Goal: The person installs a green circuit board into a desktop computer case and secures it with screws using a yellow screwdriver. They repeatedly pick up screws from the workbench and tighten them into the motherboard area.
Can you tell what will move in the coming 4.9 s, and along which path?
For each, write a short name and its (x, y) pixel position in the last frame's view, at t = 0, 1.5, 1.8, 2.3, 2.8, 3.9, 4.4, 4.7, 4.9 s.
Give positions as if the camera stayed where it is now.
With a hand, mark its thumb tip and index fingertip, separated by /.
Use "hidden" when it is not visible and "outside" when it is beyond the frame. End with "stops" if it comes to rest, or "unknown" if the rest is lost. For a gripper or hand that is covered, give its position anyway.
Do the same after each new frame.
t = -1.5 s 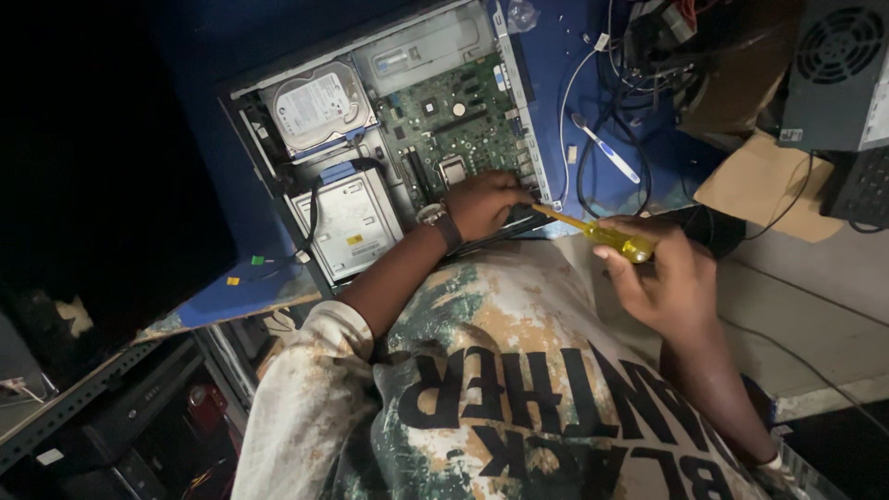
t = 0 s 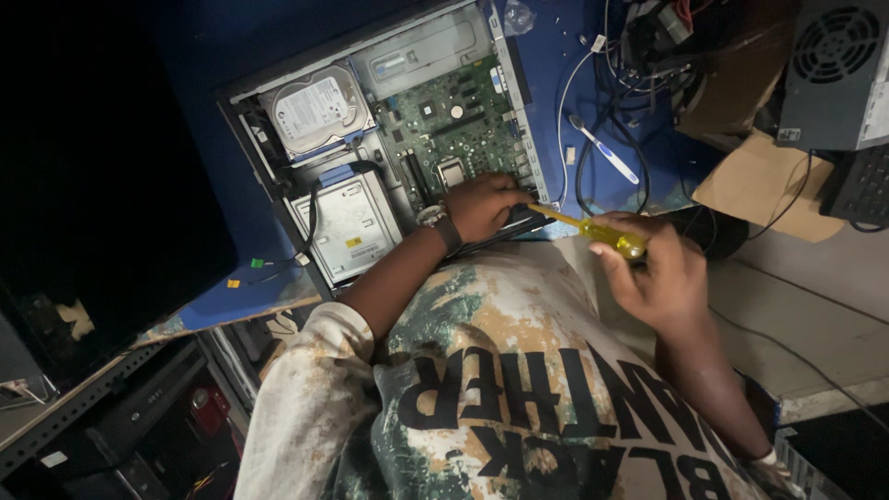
yellow screwdriver: (589, 228) (574, 281) (568, 283) (573, 261) (579, 263) (566, 260) (575, 238) (564, 269) (566, 264)
left hand: (503, 210)/(528, 200) (557, 267)/(556, 241) (562, 269)/(548, 248) (562, 253)/(568, 227) (566, 246)/(565, 196) (569, 243)/(572, 202) (561, 246)/(581, 201) (552, 251)/(562, 204) (506, 279)/(512, 246)
right hand: (596, 246)/(622, 225) (565, 298)/(579, 281) (545, 283)/(584, 275) (561, 280)/(583, 252) (562, 283)/(574, 236) (576, 278)/(570, 240) (555, 244)/(589, 233) (546, 278)/(561, 252) (551, 270)/(561, 253)

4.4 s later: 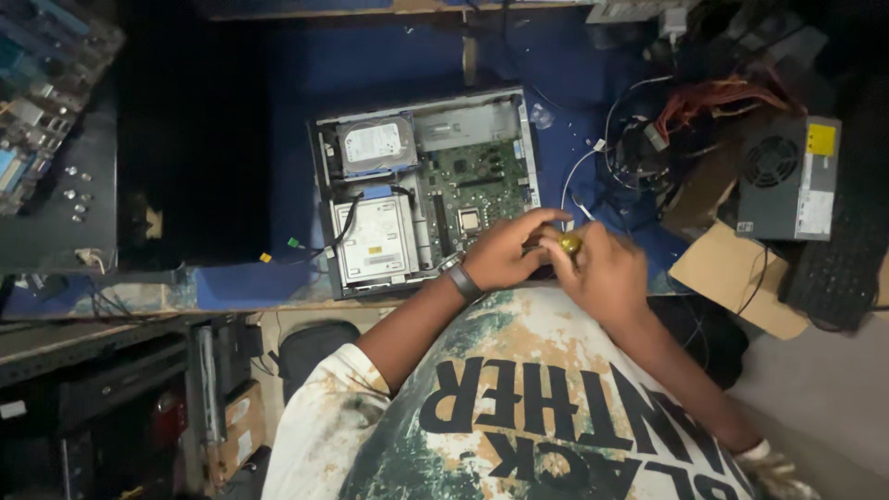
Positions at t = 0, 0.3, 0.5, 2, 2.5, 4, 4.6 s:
yellow screwdriver: (561, 243) (548, 255) (551, 256) (662, 254) (639, 254) (625, 269) (518, 227)
small silver screw: (79, 208) (79, 208) (79, 208) hidden hidden (414, 235) (442, 201)
left hand: (549, 252)/(568, 215) (542, 259)/(554, 220) (502, 260)/(510, 233) (24, 211)/(23, 209) (342, 213)/(340, 195) (407, 241)/(412, 231) (415, 231)/(414, 211)
right hand: (544, 246)/(572, 240) (533, 261)/(547, 240) (538, 261)/(548, 248) (712, 272)/(699, 262) (704, 282)/(685, 273) (700, 288)/(693, 277) (540, 237)/(553, 222)

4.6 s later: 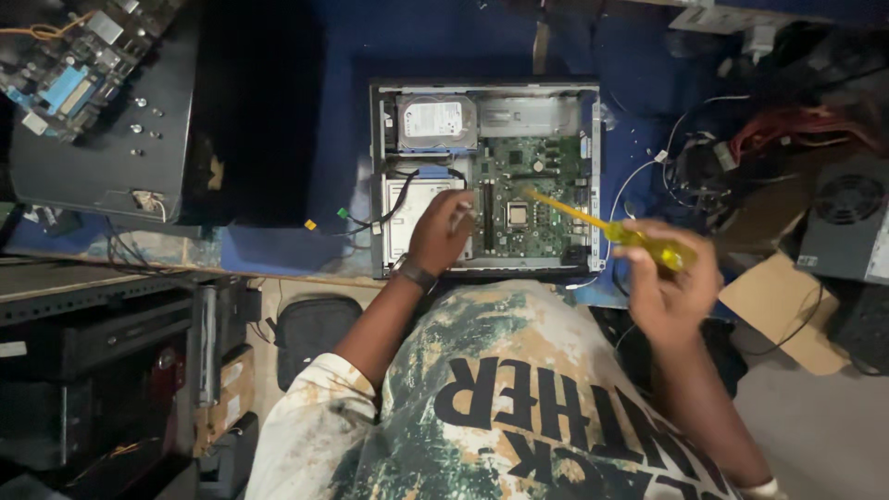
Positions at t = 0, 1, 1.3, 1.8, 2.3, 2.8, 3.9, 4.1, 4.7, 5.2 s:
yellow screwdriver: (614, 232) (554, 187) (551, 185) (550, 182) (548, 188) (536, 169) (541, 143) (543, 141) (545, 149) (543, 161)
small silver screw: (528, 192) (493, 172) (492, 171) (489, 167) (490, 172) hidden hidden hidden hidden hidden
left hand: (473, 218)/(476, 197) (451, 236)/(454, 226) (451, 235)/(453, 225) (450, 233)/(452, 223) (451, 236)/(452, 224) (451, 233)/(453, 223) (550, 161)/(555, 137) (550, 145)/(557, 118) (553, 162)/(561, 133) (553, 163)/(566, 124)
right hand: (637, 246)/(656, 232) (565, 193)/(579, 173) (562, 191)/(576, 172) (560, 188)/(575, 170) (557, 195)/(572, 176) (542, 166)/(574, 165) (534, 130)/(569, 127) (547, 150)/(551, 130) (550, 169)/(552, 140) (545, 153)/(566, 148)

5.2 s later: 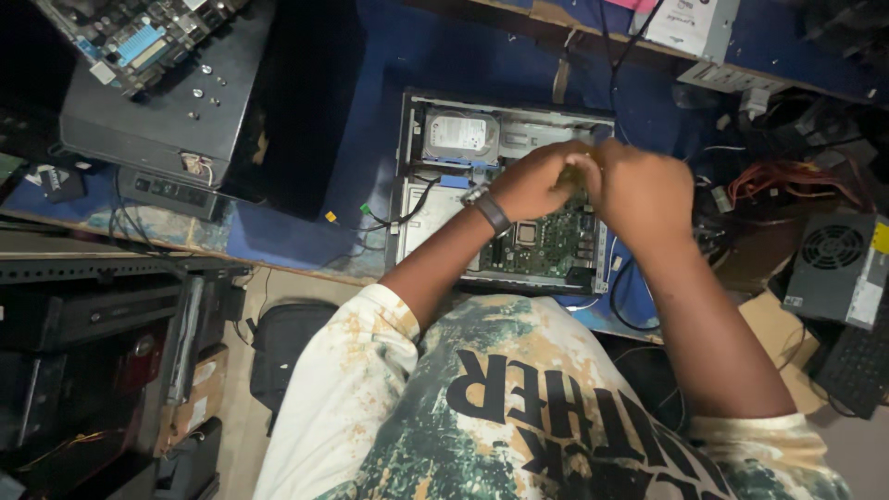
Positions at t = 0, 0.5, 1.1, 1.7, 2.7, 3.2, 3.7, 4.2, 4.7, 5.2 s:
yellow screwdriver: (574, 171) (572, 151) (556, 185) (668, 261) (671, 264) (608, 274) (609, 278) (623, 271) (646, 264) (672, 259)
small silver screw: (197, 93) (197, 93) (197, 93) hidden hidden hidden (452, 177) (457, 187) (464, 190) (489, 193)
left hand: (575, 180)/(590, 145) (567, 170)/(577, 128) (553, 190)/(560, 157) (163, 97)/(154, 73) (233, 139)/(234, 147) (447, 187)/(451, 185) (455, 174)/(457, 174) (466, 182)/(468, 179) (473, 192)/(476, 187) (484, 198)/(495, 194)
right hand: (577, 164)/(596, 161) (583, 166)/(579, 133) (557, 182)/(572, 161) (729, 282)/(729, 281) (709, 313)/(696, 301) (652, 308)/(626, 283) (651, 302)/(625, 281) (673, 287)/(646, 277) (696, 280)/(676, 266) (709, 280)/(715, 258)

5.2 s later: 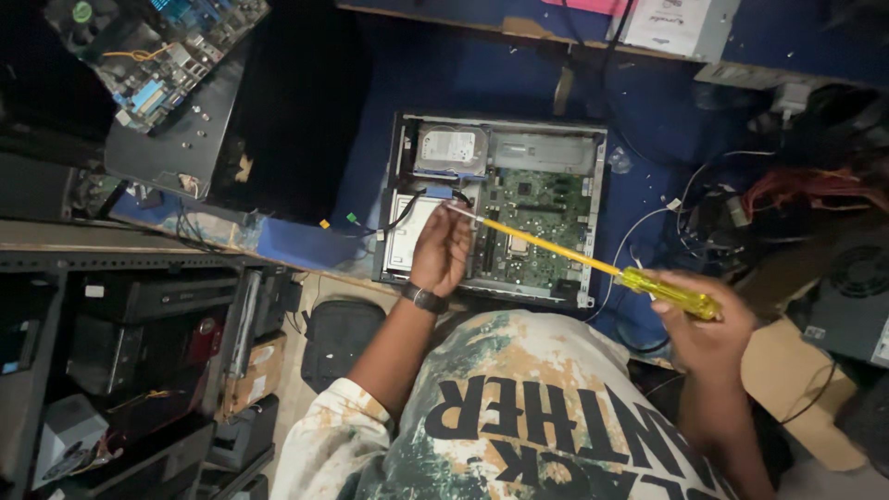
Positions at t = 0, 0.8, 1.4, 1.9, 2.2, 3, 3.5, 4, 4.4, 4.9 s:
yellow screwdriver: (620, 275) (583, 196) (579, 190) (569, 179) (525, 139) (505, 127) (501, 138) (485, 131) (484, 132) (495, 138)
left hand: (446, 208)/(458, 205) (449, 240)/(440, 229) (449, 241)/(441, 230) (449, 240)/(441, 230) (448, 241)/(440, 232) (445, 246)/(439, 237) (451, 229)/(446, 210) (514, 138)/(513, 122) (528, 140)/(532, 115) (535, 143)/(533, 114)
right hand: (656, 299)/(666, 277) (594, 208)/(605, 189) (587, 198)/(598, 180) (575, 192)/(586, 167) (537, 148)/(528, 130) (494, 106)/(510, 90) (485, 105)/(519, 97) (495, 136)/(501, 119) (480, 130)/(496, 125) (491, 119)/(524, 128)

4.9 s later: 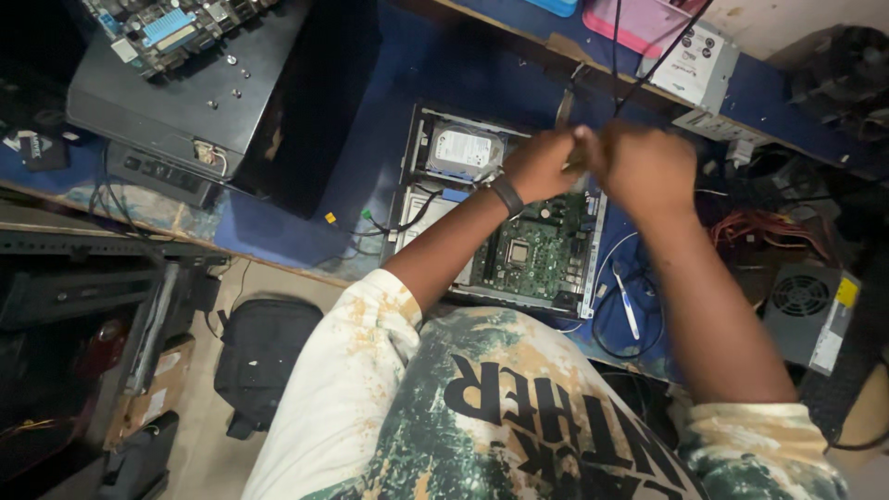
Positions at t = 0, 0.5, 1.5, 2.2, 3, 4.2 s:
yellow screwdriver: (578, 156) (576, 147) (688, 281) (693, 302) (652, 330) (655, 342)
small silver screw: (232, 60) (232, 60) hidden hidden (481, 231) (485, 269)
left hand: (589, 163)/(592, 135) (587, 154)/(584, 107) (202, 64)/(213, 47) (206, 63)/(220, 61) (469, 220)/(474, 220) (477, 271)/(485, 264)
right hand: (584, 137)/(607, 151) (599, 156)/(592, 131) (744, 303)/(735, 304) (749, 328)/(737, 324) (719, 352)/(700, 349) (724, 355)/(710, 351)

